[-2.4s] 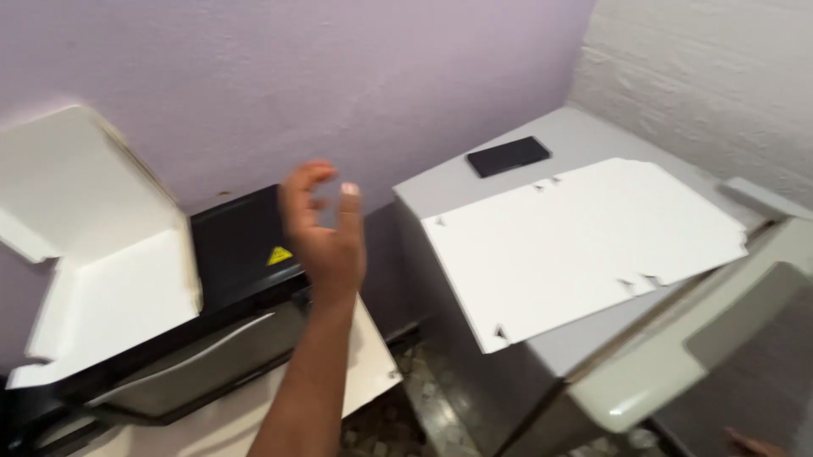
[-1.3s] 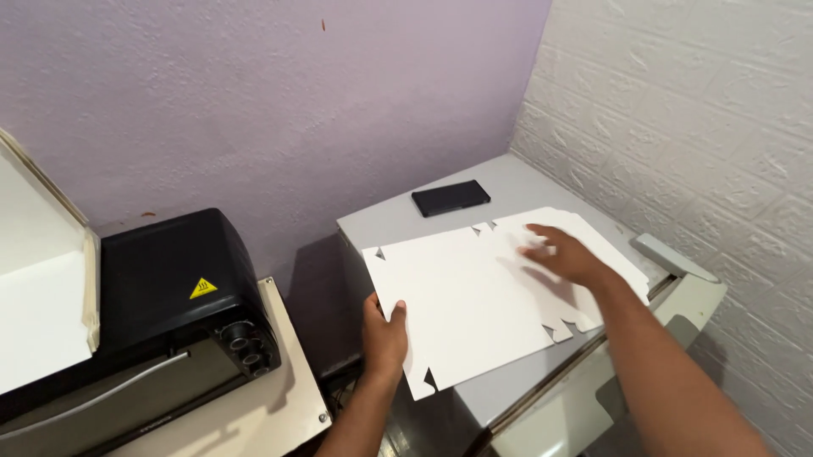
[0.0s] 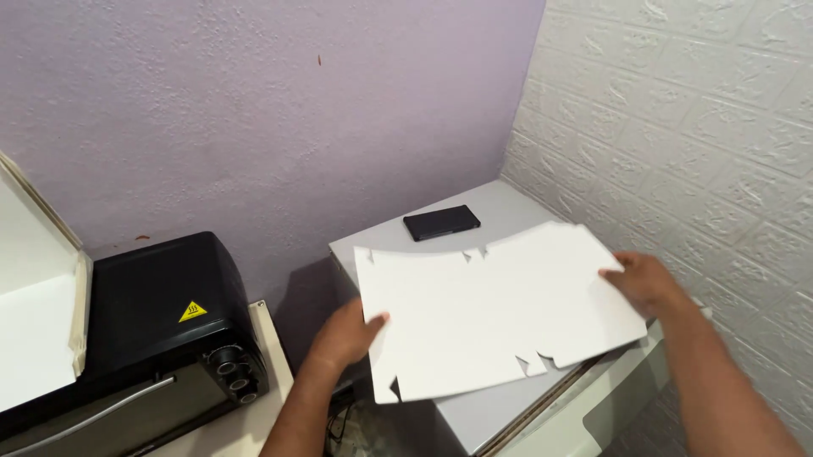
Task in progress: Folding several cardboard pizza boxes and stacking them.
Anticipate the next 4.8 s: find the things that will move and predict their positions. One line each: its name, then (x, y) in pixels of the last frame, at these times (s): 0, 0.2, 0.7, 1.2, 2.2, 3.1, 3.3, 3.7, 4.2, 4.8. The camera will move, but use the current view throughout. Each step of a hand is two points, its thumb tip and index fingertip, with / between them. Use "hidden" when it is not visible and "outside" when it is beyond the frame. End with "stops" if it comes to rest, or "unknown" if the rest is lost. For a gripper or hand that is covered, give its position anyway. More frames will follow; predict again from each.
white pizza box with red print: (489, 308) (490, 318) (488, 314) (477, 315) (450, 302) (502, 286) (488, 290) (422, 301) (424, 302) (430, 306)
left hand: (384, 314)/(367, 312) (391, 322)/(369, 303) (507, 318)/(493, 284) (506, 317)/(492, 286) (423, 257)/(443, 255) (485, 287)/(475, 283) (480, 319)/(470, 289) (486, 313)/(475, 283) (441, 287)/(440, 271) (428, 265)/(441, 257)
right hand: (602, 272)/(610, 263) (594, 288)/(606, 283) (592, 281)/(605, 276) (587, 225)/(544, 241) (461, 287)/(483, 267) (569, 300)/(567, 320) (556, 305)/(555, 321) (478, 340)/(475, 310) (426, 269)/(447, 271) (467, 393)/(491, 317)

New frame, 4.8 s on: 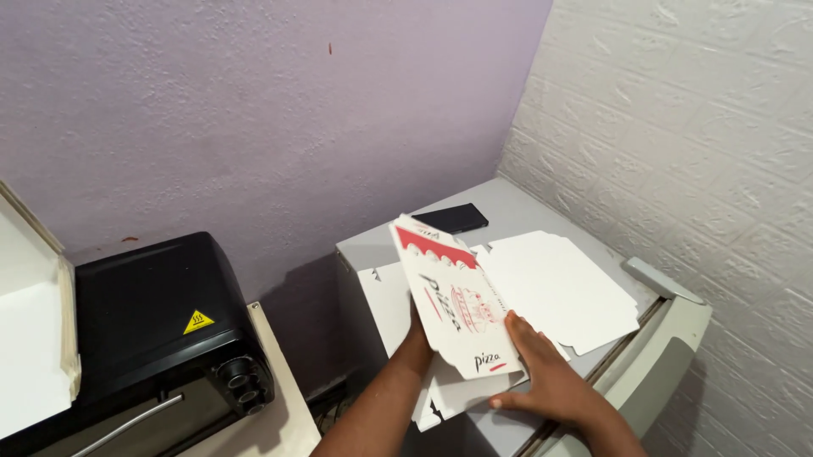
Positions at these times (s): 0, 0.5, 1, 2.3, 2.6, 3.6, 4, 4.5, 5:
white pizza box with red print: (455, 307) (532, 282) (503, 294) (501, 306) (505, 308) (502, 288) (498, 293) (498, 290) (486, 293)
left hand: (448, 264)/(459, 256) (389, 292)/(371, 286) (392, 303)/(369, 284) (432, 299)/(394, 270) (403, 338)/(370, 298) (427, 341)/(416, 339) (425, 347)/(421, 327) (450, 343)/(448, 312) (466, 328)/(457, 333)
right hand: (490, 393)/(509, 315) (584, 311)/(570, 327) (618, 312)/(606, 334) (432, 325)/(445, 282) (439, 322)/(454, 282) (450, 341)/(452, 330) (468, 343)/(486, 306) (520, 332)/(537, 319) (521, 348)/(513, 327)

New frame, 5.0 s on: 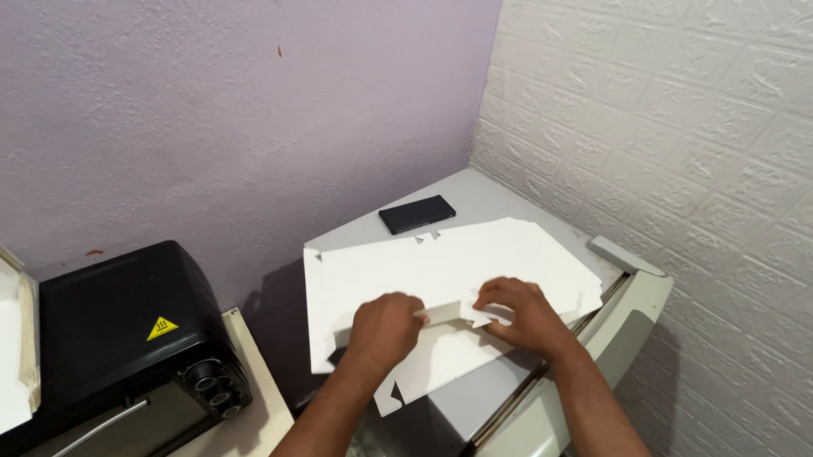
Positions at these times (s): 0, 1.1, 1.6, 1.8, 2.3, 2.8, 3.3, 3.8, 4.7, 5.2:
white pizza box with red print: (447, 279) (438, 289) (429, 292) (427, 290) (432, 288) (420, 301) (415, 308) (419, 313) (402, 316) (421, 309)
left hand: (426, 314)/(419, 320) (425, 327)/(414, 328) (472, 341)/(463, 332) (469, 324)/(461, 329) (452, 327)/(461, 323) (463, 328)/(457, 336) (449, 253)/(445, 222) (444, 255)/(445, 246) (459, 287)/(453, 259) (426, 245)/(432, 240)
right hand: (484, 331)/(477, 311) (489, 352)/(489, 314) (491, 337)/(488, 329) (483, 317)/(487, 314) (495, 308)/(509, 271) (559, 269)/(558, 270) (524, 275)/(527, 266) (514, 287)/(520, 249) (513, 279)/(503, 257) (541, 289)/(547, 292)

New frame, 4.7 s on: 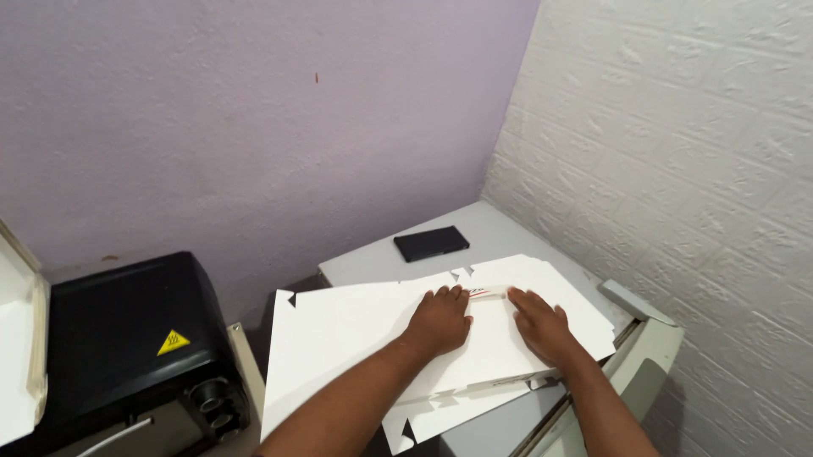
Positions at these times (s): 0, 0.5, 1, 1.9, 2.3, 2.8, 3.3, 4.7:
white pizza box with red print: (406, 345) (426, 339) (409, 345) (402, 346) (418, 335) (445, 332) (440, 348) (479, 340)
left hand: (466, 319)/(462, 290) (436, 274)/(442, 270) (514, 290)/(519, 289) (495, 310)/(501, 285) (497, 298)/(506, 269) (437, 280)/(439, 270) (443, 319)/(434, 275) (411, 298)/(411, 284)
right hand: (520, 315)/(511, 292) (548, 328)/(553, 331) (542, 336)/(547, 334) (532, 335)/(541, 334) (548, 318)/(551, 325) (580, 314)/(582, 317) (570, 317)/(575, 324) (440, 292)/(430, 261)

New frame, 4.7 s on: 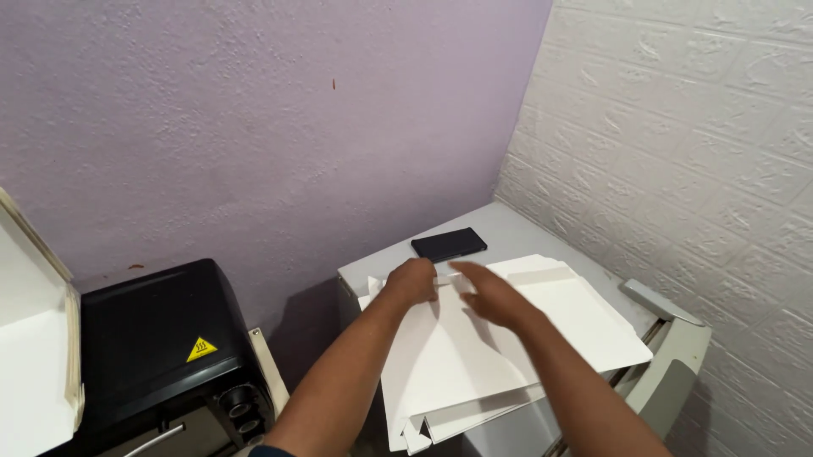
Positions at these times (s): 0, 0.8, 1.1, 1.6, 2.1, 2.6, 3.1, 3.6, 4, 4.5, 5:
white pizza box with red print: (502, 340) (501, 338) (505, 338) (507, 339) (507, 340) (504, 339) (498, 334) (499, 330) (497, 327) (498, 326) (495, 309)
left hand: (433, 299)/(432, 286) (427, 324)/(431, 305) (429, 331)/(435, 306) (386, 300)/(366, 273) (378, 326)/(378, 310) (383, 362)/(380, 329) (403, 436)/(399, 423) (404, 399)/(399, 391) (495, 400)/(486, 384) (500, 373)/(490, 374) (506, 377)/(503, 370)
right hand: (463, 293)/(452, 263) (451, 311)/(449, 307) (440, 331)/(443, 303) (420, 355)/(441, 301) (421, 360)/(442, 302) (427, 356)/(445, 300) (453, 410)/(454, 398) (444, 394)/(450, 385) (535, 334)/(522, 338) (553, 366)/(556, 358) (526, 374)/(526, 365)

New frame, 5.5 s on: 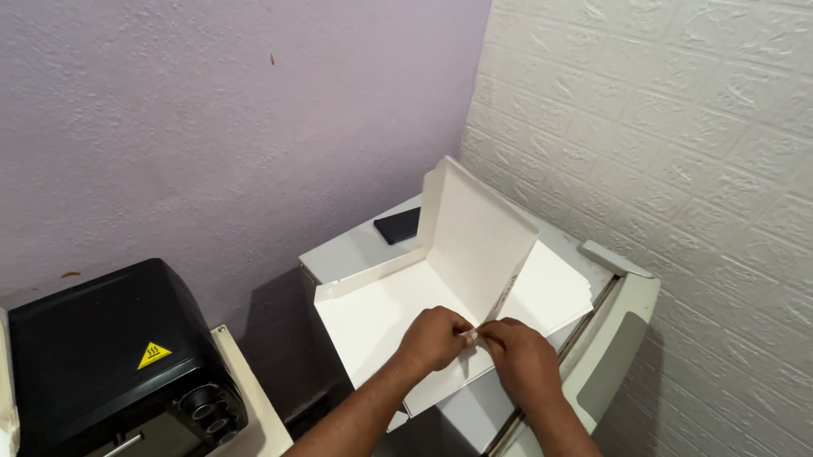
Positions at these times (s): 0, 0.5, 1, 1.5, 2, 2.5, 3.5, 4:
white pizza box with red print: (438, 286) (442, 289) (450, 291) (451, 283) (445, 284) (435, 282) (449, 286) (479, 254)
left hand: (474, 340)/(470, 337) (435, 292)/(422, 271) (392, 270)/(396, 264) (399, 270)/(398, 274) (396, 266)/(399, 264) (380, 269)/(394, 249) (389, 274)/(399, 251) (320, 327)/(299, 315)
right hand: (484, 337)/(481, 333) (502, 330)/(495, 324) (437, 246)/(418, 231) (424, 249)/(418, 248) (411, 253)/(411, 253) (491, 239)/(528, 214) (488, 296)/(500, 308) (534, 277)/(533, 285)

